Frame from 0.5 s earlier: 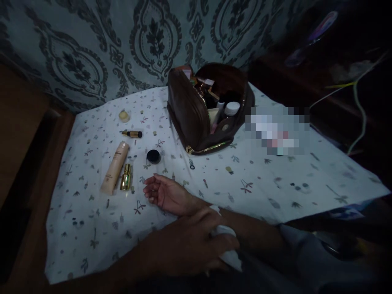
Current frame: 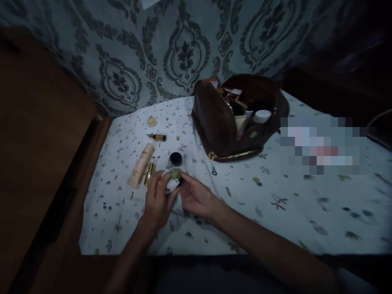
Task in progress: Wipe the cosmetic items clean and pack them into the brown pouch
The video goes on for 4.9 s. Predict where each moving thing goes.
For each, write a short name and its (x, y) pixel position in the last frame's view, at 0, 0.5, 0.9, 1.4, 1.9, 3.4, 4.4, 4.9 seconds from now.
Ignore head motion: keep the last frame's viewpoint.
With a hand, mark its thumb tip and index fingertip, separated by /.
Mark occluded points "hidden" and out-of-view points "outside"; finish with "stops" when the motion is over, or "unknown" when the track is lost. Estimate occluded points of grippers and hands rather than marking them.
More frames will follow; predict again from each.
green jar with dark lid: (176, 176) (177, 177) (179, 178) (181, 177) (216, 157) hidden hidden hidden
white wipe: (171, 183) (184, 191) (175, 199) (175, 192) (191, 178) (175, 177) (182, 159) (174, 171)
dark jar with black lid: (176, 159) (176, 159) (176, 159) (176, 159) (176, 159) (176, 159) (186, 164) (181, 173)
left hand: (177, 187)/(173, 172) (184, 198)/(187, 177) (173, 183)/(173, 164) (168, 166)/(176, 155) (184, 162)/(182, 158) (171, 150)/(174, 160) (184, 160)/(184, 152) (171, 153)/(178, 160)

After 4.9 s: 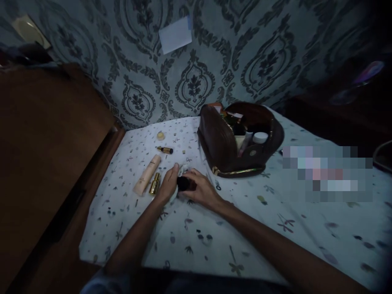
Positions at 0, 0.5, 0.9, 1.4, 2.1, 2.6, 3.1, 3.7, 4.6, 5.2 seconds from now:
white wipe: (179, 181) (185, 188) (189, 181) (181, 184) (180, 185) (184, 189) (181, 188) stops
dark jar with black lid: (186, 184) (190, 176) (188, 182) (187, 190) (186, 183) (188, 181) (187, 177) (188, 175) (186, 174) (184, 175)
left hand: (177, 163)/(182, 172) (192, 177)/(191, 164) (192, 176)/(187, 175) (179, 164)/(174, 178) (172, 161)/(173, 170) (184, 171)/(185, 171) (182, 168)/(181, 174) (177, 165)/(174, 180) (167, 163)/(175, 165) (178, 167)/(178, 174)
right hand: (180, 190)/(179, 180) (187, 178)/(189, 175) (189, 169)/(187, 172) (185, 170)/(177, 175) (179, 183)/(181, 179) (184, 177)/(186, 176) (182, 178)/(185, 178) (181, 182)/(185, 172) (185, 175)/(184, 168) (183, 178)/(183, 174)

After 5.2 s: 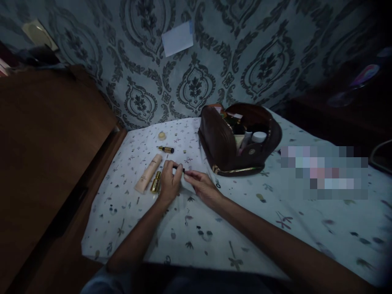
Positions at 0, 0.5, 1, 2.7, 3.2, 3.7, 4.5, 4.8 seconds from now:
white wipe: (183, 183) (180, 182) (189, 193) (194, 184) (194, 185) (195, 186) (193, 184) (170, 161)
dark jar with black lid: (185, 172) (184, 176) (191, 174) (244, 123) (235, 129) (235, 132) hidden hidden
left hand: (180, 165)/(180, 171) (173, 161)/(174, 172) (198, 177)/(192, 166) (191, 169)/(187, 179) unknown
right hand: (184, 175)/(185, 172) (181, 184)/(180, 173) (193, 180)/(186, 171) (242, 129)/(240, 122) (238, 134)/(234, 129) (239, 138)/(236, 133) (237, 158)/(241, 166) (212, 190)/(217, 196)

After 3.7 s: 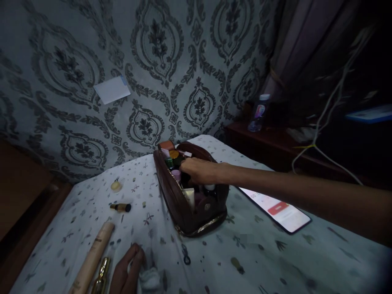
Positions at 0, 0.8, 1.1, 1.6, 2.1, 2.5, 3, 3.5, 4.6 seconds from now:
white wipe: (150, 278) (143, 283) (108, 247) (119, 217) (132, 247) outside outside outside outside
small pale yellow jar: (116, 185) (116, 185) (116, 185) (116, 185) (134, 209) (160, 245) (160, 260) (162, 279) outside
left hand: (141, 250)/(141, 266) (135, 246)/(134, 260) (104, 217)/(106, 222) (119, 199)/(123, 194) (121, 186)/(120, 182) (162, 256)/(164, 236) (151, 285)/(162, 261) outside/(165, 268) (123, 279)/(145, 274)
right hand: (190, 184)/(186, 178) (179, 248)/(189, 255) outside (149, 283)/(162, 284) (158, 279)/(164, 279) (170, 257)/(160, 256) outside/(161, 270) outside/(153, 289) outside

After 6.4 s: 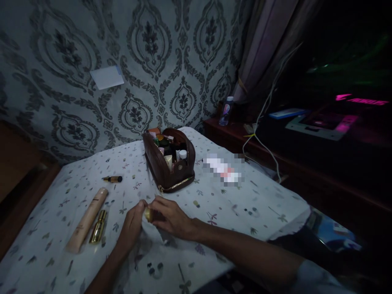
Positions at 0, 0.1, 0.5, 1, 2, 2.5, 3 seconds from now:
white wipe: (151, 230) (151, 230) (145, 226) (144, 224) (152, 226) (141, 224) (155, 226)
small pale yellow jar: (148, 213) (149, 214) (146, 216) (147, 213) (147, 218) (147, 221) (161, 179)
left hand: (144, 201)/(148, 213) (144, 200)/(148, 213) (140, 199)/(144, 210) (140, 197)/(146, 204) (145, 201)/(147, 202) (137, 198)/(141, 206) (146, 200)/(149, 211)
right hand: (149, 223)/(150, 218) (149, 224)/(151, 218) (150, 225)/(147, 218) (147, 223)/(146, 209) (152, 218)/(147, 216) (146, 234)/(140, 216) (161, 187)/(161, 172)

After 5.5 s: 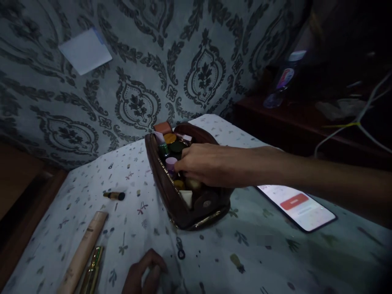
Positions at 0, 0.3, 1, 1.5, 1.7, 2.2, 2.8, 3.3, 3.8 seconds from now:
white wipe: hidden outside outside (106, 196) (118, 202) outside outside outside outside
small amber bottle with black cap: (115, 195) (115, 195) (115, 195) (115, 195) (120, 206) (147, 259) (150, 265) (158, 266) (155, 258)

